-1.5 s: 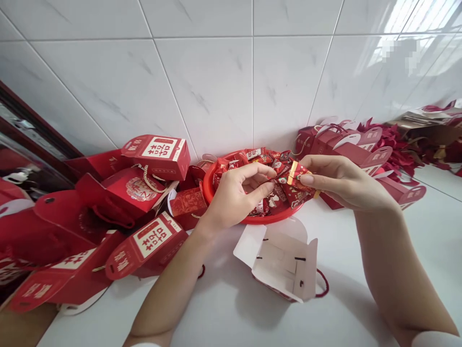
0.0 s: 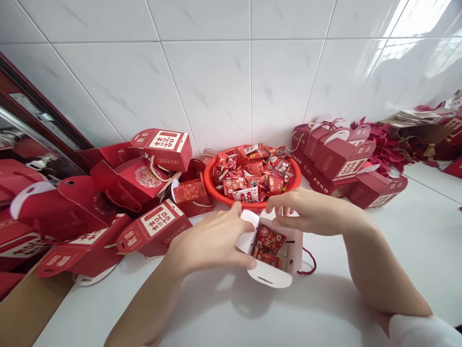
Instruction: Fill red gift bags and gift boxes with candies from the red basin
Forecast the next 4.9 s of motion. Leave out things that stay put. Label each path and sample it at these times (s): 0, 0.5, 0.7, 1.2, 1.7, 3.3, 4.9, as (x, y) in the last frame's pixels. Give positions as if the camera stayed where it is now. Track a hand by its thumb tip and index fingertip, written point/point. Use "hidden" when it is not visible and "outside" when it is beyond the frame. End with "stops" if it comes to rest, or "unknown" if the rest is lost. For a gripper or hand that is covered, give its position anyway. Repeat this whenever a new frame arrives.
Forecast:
red gift box with cord handles: (273, 251) (275, 253) (275, 252) (275, 255) (277, 268) (362, 199) (367, 202)
red gift box with cord handles: (157, 229) (157, 229) (157, 229) (157, 229) (157, 229) (157, 229) (173, 242)
left hand: (256, 263)/(248, 243) (265, 269)/(251, 255) (277, 286)/(262, 260) (270, 257)/(257, 242) (275, 269)/(271, 247) (351, 213)/(327, 184) (147, 260)/(175, 220)
right hand: (274, 222)/(272, 226) (297, 229)/(312, 223) (287, 230)/(315, 230) (279, 239)/(279, 223) (292, 256)/(281, 238) (354, 203)/(382, 189) (362, 198)/(378, 181)

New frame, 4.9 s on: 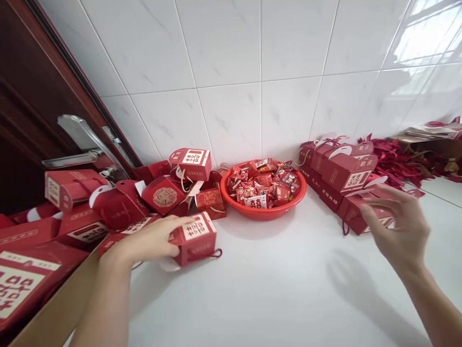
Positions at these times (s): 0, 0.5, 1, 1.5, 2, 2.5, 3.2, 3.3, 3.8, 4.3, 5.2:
red gift box with cord handles: (193, 239) (247, 260) (248, 259) (255, 253) (263, 254) (263, 254) (265, 248) stops
red candy packet with white double-happiness label: (256, 201) (256, 201) (256, 201) (256, 201) (256, 201) (256, 201) (256, 201) (256, 201) (256, 201) (253, 177) (255, 179)
left hand: (176, 247)/(196, 219) (265, 231)/(266, 221) unknown
right hand: (356, 204)/(371, 189) (269, 245)/(256, 218) (255, 259)/(252, 257) (272, 248)/(258, 239) (287, 251)/(293, 239) (288, 247)/(296, 241) (289, 233)/(292, 223) (291, 230)/(295, 220) (267, 203)/(258, 187) (267, 168)/(271, 177) (275, 163)/(275, 170)

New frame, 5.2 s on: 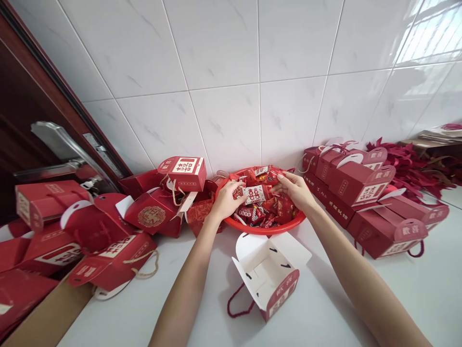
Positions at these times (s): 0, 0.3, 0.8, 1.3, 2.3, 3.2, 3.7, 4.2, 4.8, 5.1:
handful of red candy packets with black lettering: hidden hidden hidden (277, 182) (274, 185) (282, 184) (284, 184) stops
red candy packet with white double-happiness label: (253, 195) (255, 197) (263, 200) stops
left hand: (245, 195)/(246, 184) (245, 198)/(252, 198) (241, 217)/(250, 214) (244, 217)/(251, 214) (259, 195)/(260, 196) unknown
right hand: (277, 174)/(277, 181) (274, 177)/(269, 177) (272, 187)/(271, 170) (274, 182)/(276, 177) (268, 180)/(266, 177) (278, 180)/(279, 178) (277, 179)/(281, 179) (282, 178)/(283, 177) stops

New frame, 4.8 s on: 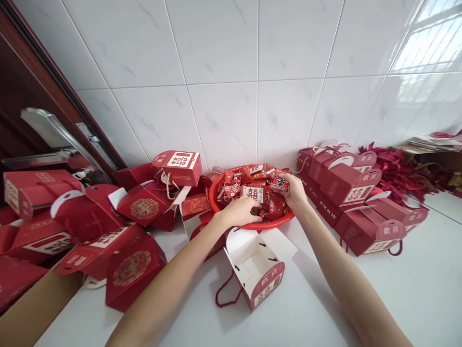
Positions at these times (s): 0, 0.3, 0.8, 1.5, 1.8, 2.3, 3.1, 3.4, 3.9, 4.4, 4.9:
left hand: (260, 219)/(263, 218) (257, 221)/(261, 220) (253, 219)/(258, 217) (247, 192)/(248, 189) (257, 215)/(263, 211) (257, 204)/(260, 205) (239, 188)/(240, 181) (254, 205)/(260, 206) (268, 223)/(262, 224) (265, 221)/(266, 224) (264, 195)/(264, 201)

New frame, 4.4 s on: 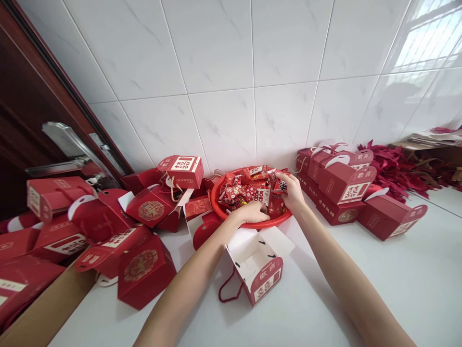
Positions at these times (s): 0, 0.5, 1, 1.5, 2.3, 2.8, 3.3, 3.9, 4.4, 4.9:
handful of red candy packets with black lettering: (279, 183) (280, 183) (279, 184) (276, 186) (272, 185) (267, 182) (260, 228) (253, 273) stops
left hand: (265, 220)/(265, 223) (262, 195)/(263, 201) (258, 192)/(259, 190) (260, 191)/(263, 189) (255, 186)/(248, 175) (250, 190)/(245, 177) (242, 248)/(236, 254) (237, 265)/(230, 262) (236, 266)/(236, 258) (240, 201)/(249, 203)
right hand: (275, 174)/(277, 175) (277, 173)/(279, 174) (275, 174)/(277, 175) (269, 177)/(270, 176) (263, 180)/(264, 180) (264, 182)/(264, 182) (255, 233)/(259, 238) (256, 242)/(254, 252) (260, 241)/(249, 226) (290, 213)/(280, 198)

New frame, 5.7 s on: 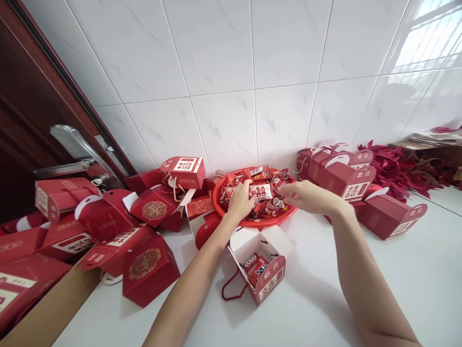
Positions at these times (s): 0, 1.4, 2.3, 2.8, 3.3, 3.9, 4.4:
red gift box with cord handles: (260, 266) (260, 266) (260, 266) (260, 266) (260, 266) (260, 266) (256, 279)
small red wrapped candies: hidden (270, 189) (255, 195) (252, 202) (253, 204) (242, 269) (242, 269)
left hand: (252, 196)/(252, 182) (250, 196)/(257, 190) (256, 202)/(260, 206) (261, 208)/(262, 203) (257, 203)/(256, 212) (238, 250)/(238, 243) (245, 285)/(244, 251)
right hand: (285, 199)/(278, 201) (271, 195)/(274, 195) (264, 199)/(266, 191) (258, 209)/(261, 211) (256, 205)/(259, 201) (274, 231)/(287, 230) (274, 268)/(277, 249)

